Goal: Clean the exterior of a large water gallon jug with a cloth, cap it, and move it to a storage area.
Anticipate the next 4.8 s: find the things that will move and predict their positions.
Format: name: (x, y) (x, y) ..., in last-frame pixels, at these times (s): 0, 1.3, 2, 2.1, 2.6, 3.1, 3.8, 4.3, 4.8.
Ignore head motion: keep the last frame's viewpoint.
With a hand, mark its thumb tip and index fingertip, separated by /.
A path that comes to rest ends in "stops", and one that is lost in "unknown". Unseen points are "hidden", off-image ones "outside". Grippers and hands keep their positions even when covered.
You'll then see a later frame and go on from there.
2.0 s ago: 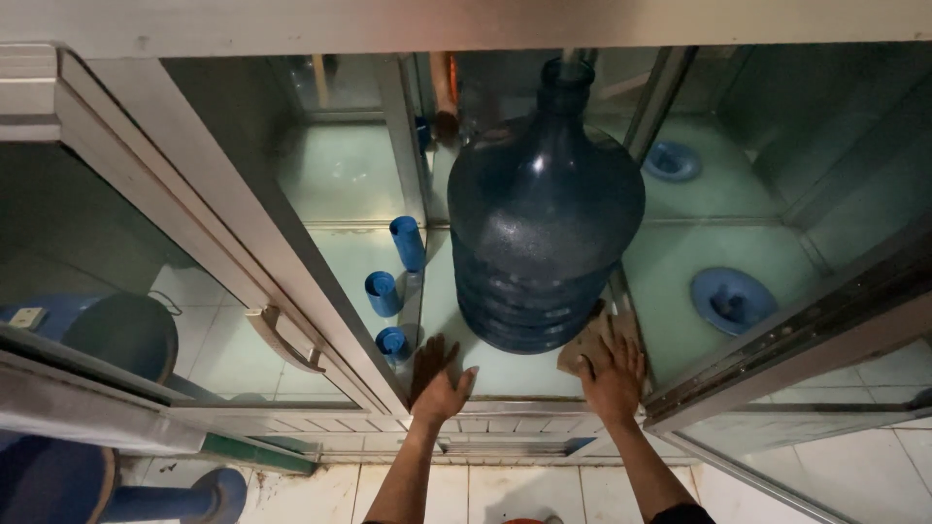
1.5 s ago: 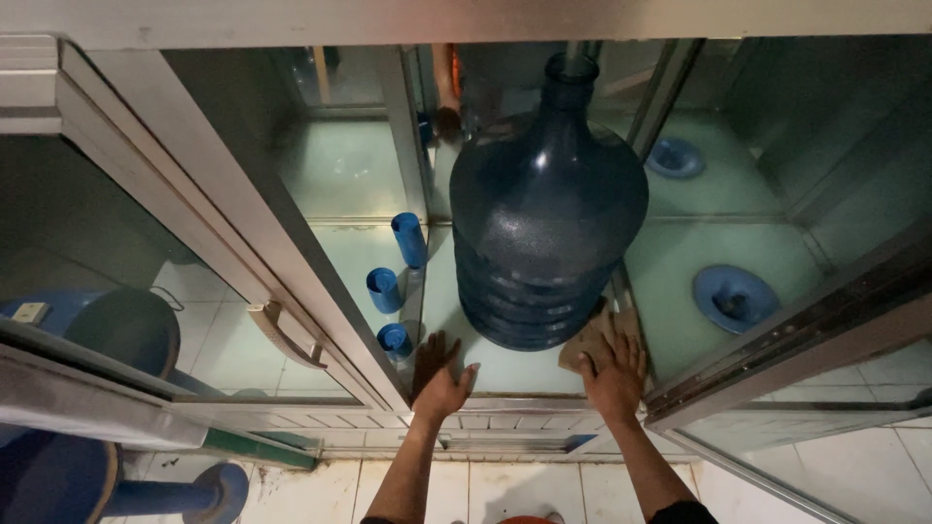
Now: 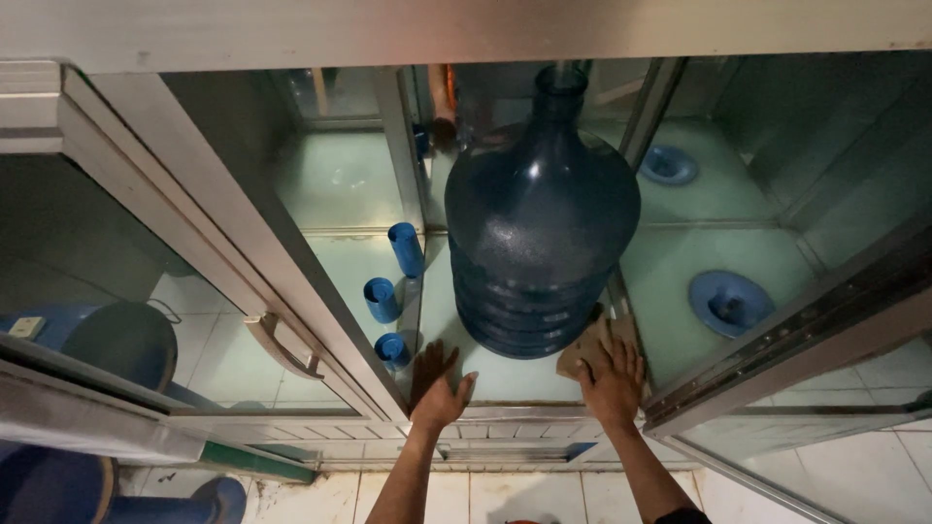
left hand: (473, 374)/(456, 347) (474, 374)/(460, 348) (473, 373)/(459, 347) (473, 374)/(459, 348) (473, 374)/(460, 347) (465, 282)/(439, 253) (505, 221)/(513, 189) (506, 232)/(511, 195) (504, 232)/(509, 194)
right hand: (579, 362)/(601, 337) (579, 361)/(599, 337) (578, 360)/(598, 337) (579, 361)/(598, 337) (579, 360)/(599, 336) (615, 289)/(638, 267) (593, 222)/(593, 190) stops

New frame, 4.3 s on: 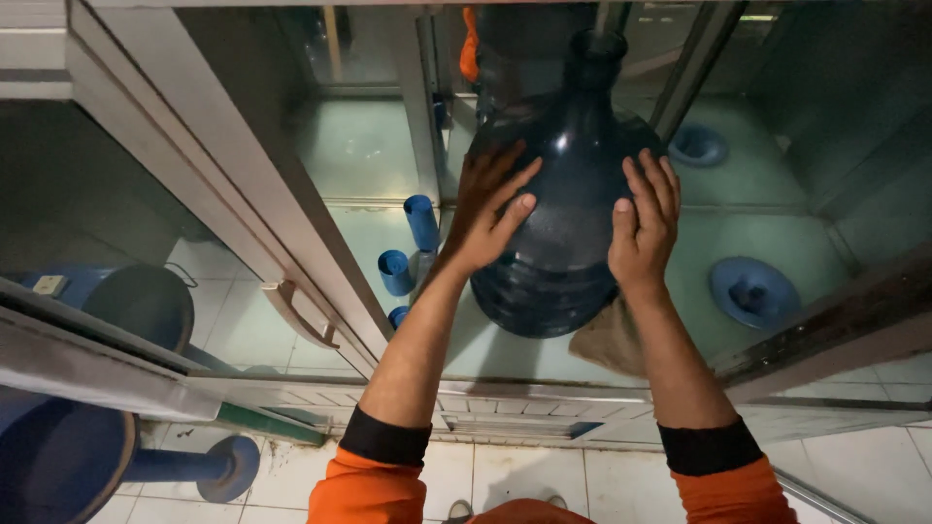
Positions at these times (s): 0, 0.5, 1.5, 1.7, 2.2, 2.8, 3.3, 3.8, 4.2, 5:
left hand: (532, 200)/(539, 162) (529, 200)/(536, 161) (548, 229)/(540, 162) (549, 229)/(540, 163) (546, 229)/(534, 161) (541, 234)/(528, 171) (541, 235)/(527, 174) (543, 237)/(529, 177) (535, 233)/(519, 179) (473, 402)/(433, 372)
right hand: (622, 198)/(627, 163) (625, 196)/(629, 161) (625, 199)/(627, 164) (625, 199)/(630, 164) (602, 209)/(604, 140) outside unknown

